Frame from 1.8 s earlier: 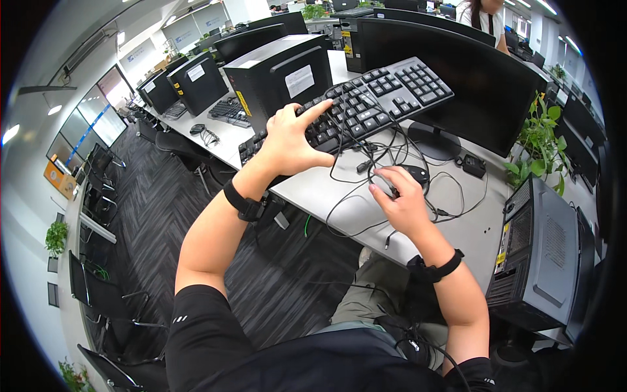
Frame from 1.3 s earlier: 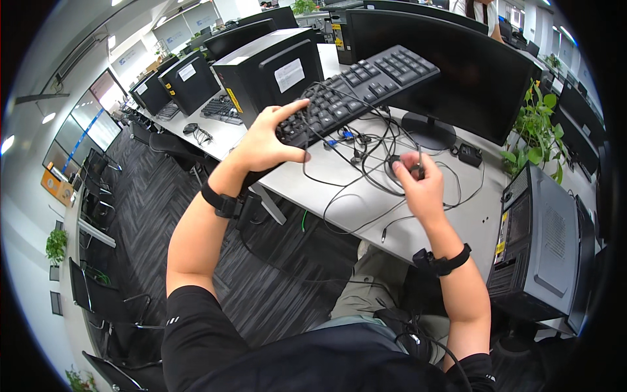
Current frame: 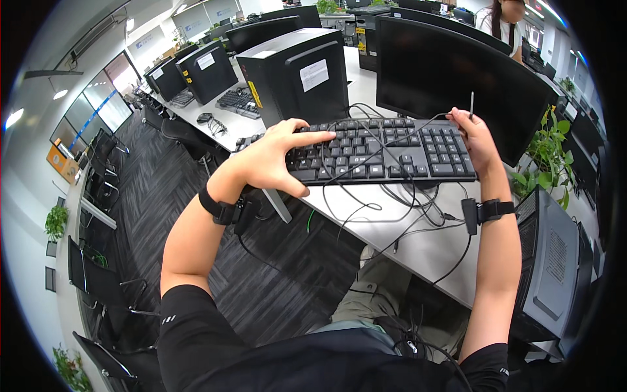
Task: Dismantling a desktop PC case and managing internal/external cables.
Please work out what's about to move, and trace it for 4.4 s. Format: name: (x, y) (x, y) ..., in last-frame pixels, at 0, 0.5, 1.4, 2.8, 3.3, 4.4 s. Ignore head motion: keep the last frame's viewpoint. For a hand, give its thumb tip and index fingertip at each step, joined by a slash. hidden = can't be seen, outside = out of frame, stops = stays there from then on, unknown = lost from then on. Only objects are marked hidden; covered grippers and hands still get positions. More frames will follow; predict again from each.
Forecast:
black wired keyboard: (358, 152) (346, 128) (333, 96) (335, 135) (284, 78) (219, 157)
black-handled screwdriver: (471, 110) (464, 110) (526, 196) (510, 114) (497, 157) (473, 247)
left hand: (296, 192)/(329, 137) (311, 169)/(330, 117) (320, 138)/(313, 93) (286, 176)/(311, 117) (265, 133)/(268, 72) (234, 229)/(205, 170)
right hand: (454, 108)/(448, 116) (441, 117)/(440, 127) (528, 172)/(518, 186) (505, 104)/(505, 111) (492, 156)/(492, 159) (470, 255)/(476, 243)

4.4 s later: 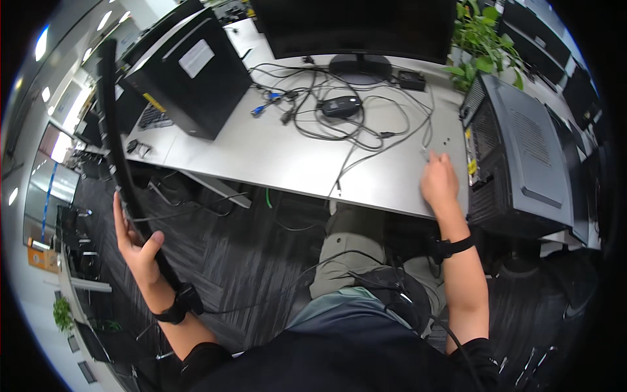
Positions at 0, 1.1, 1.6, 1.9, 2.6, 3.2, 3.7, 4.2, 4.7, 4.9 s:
black wired keyboard: (122, 176) (163, 156) (239, 271) (232, 253) (230, 196) (225, 241) (147, 182) (180, 227) (194, 282) (169, 249)
black-handled screwdriver: (427, 157) (440, 159) stops
left hand: (158, 235)/(120, 194) (198, 243)/(161, 176) (214, 305)/(217, 258) (220, 291)/(227, 247) (207, 291)/(184, 231) (216, 285)/(210, 240) (184, 239)/(148, 195) (191, 307)/(181, 225) (206, 307)/(182, 258) (197, 279)/(158, 242)
right hand: (430, 167)/(431, 153) (244, 198)/(251, 196) (277, 181)/(283, 174) (271, 188)/(283, 179) (285, 206)/(285, 209) (263, 177)/(274, 169) (217, 224)/(212, 224) (223, 199)/(238, 191) (173, 212)/(195, 207) (174, 250)/(180, 245)

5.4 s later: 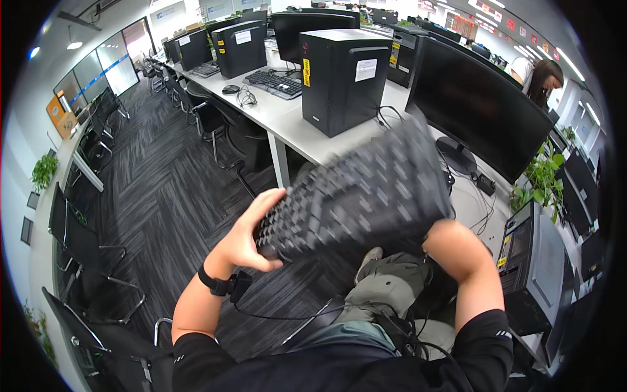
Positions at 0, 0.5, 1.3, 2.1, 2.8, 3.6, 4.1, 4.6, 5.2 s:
black wired keyboard: (343, 201) (335, 232) (341, 159) (342, 154) (330, 178) stops
black wired mouse: (440, 176) (440, 176) (440, 176) (440, 176) (446, 179) (444, 120) (390, 54) (465, 134) (407, 229)
left hand: (279, 264)/(282, 192) (295, 263)/(326, 210) (314, 183)/(337, 149) (297, 160)/(282, 141) (439, 190)/(441, 176) (448, 141)/(435, 121) (407, 77)/(406, 57) (454, 165)/(469, 150) (399, 221)/(405, 239)
right hand: (329, 212)/(332, 227) (369, 211)/(366, 207) (363, 156)/(362, 152) (351, 146)/(357, 139) (467, 247)/(464, 239) (456, 261)/(454, 254) (448, 258)/(449, 251) (487, 261)/(482, 237) (506, 272)/(491, 275)

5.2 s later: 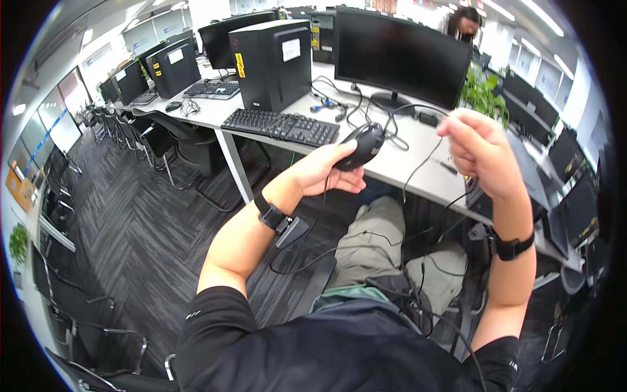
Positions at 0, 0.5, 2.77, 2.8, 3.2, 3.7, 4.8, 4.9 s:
black wired mouse: (361, 147) (316, 83) (350, 180) (347, 184) (342, 175) (332, 170) (329, 168) (324, 165)
left hand: (350, 142)/(363, 160) (285, 79)/(328, 103) (329, 191)/(327, 163) (332, 195)/(331, 168) (335, 195)/(325, 175) (331, 183)/(323, 164) (325, 186)/(320, 179) (322, 187)/(314, 178)
right hand: (455, 123)/(445, 135) (458, 137)/(448, 121) (345, 174)/(342, 177) (345, 174)/(342, 179) (331, 178)/(330, 182) (334, 168)/(329, 177) (327, 172)/(324, 182) (324, 174)/(322, 181)

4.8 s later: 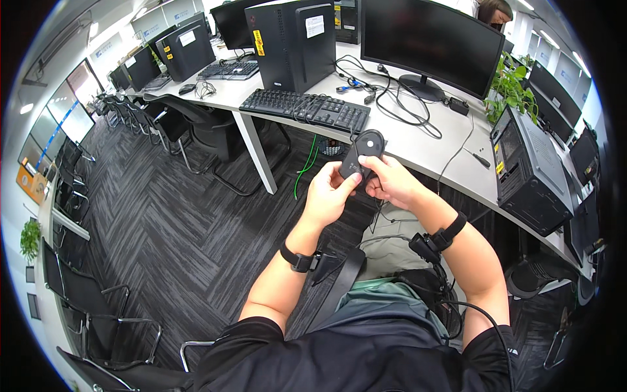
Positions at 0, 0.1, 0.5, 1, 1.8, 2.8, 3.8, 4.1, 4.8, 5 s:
black wired mouse: (362, 156) (356, 152) (369, 150) (349, 157) (326, 140) (343, 159) (312, 137) (328, 155) (349, 164) (352, 190)
left hand: (359, 176)/(352, 167) (355, 176)/(346, 166) (351, 182)/(348, 162) (345, 167)/(336, 156) (323, 161)/(311, 138) (344, 181)/(324, 152) (318, 157)/(297, 137) (335, 174)/(317, 152) (348, 184)/(334, 161) (349, 207)/(337, 174)
right hand: (362, 160)/(357, 171) (359, 162)/(354, 170) (363, 154)/(358, 164) (359, 174)/(363, 184) (356, 172)/(344, 170) (362, 179)/(351, 175) (346, 181)/(339, 182) (352, 191)/(358, 193) (354, 199)/(358, 197) (362, 182)/(368, 175)

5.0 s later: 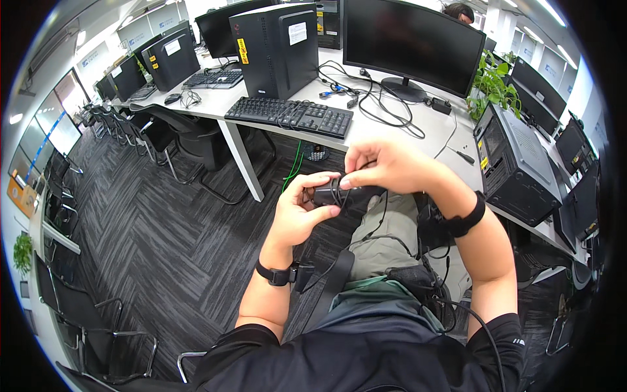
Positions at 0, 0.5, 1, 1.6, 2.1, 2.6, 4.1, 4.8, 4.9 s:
black wired mouse: (338, 192) (316, 159) (344, 218) (348, 154) (347, 121) (266, 94) (310, 72) stops
VGA cable with blue plugs: (331, 91) (331, 91) (331, 91) (331, 91) (331, 91) (331, 91) (339, 82) (326, 78) (325, 83)
left hand: (336, 209)/(322, 177) (326, 178)/(303, 159) (326, 232)/(328, 190) (352, 177)/(326, 154) (344, 145)/(327, 123) (270, 99)/(255, 98) (343, 88)/(336, 90) (323, 99)/(323, 90) (325, 113)/(325, 103)
right hand: (346, 184)/(352, 177) (340, 207)/(330, 197) (356, 185)/(353, 183) (364, 168)/(356, 162) (369, 159)/(362, 148) (416, 159)/(412, 157) (450, 165)/(447, 164) (444, 167)/(443, 166) (442, 167)/(441, 166)

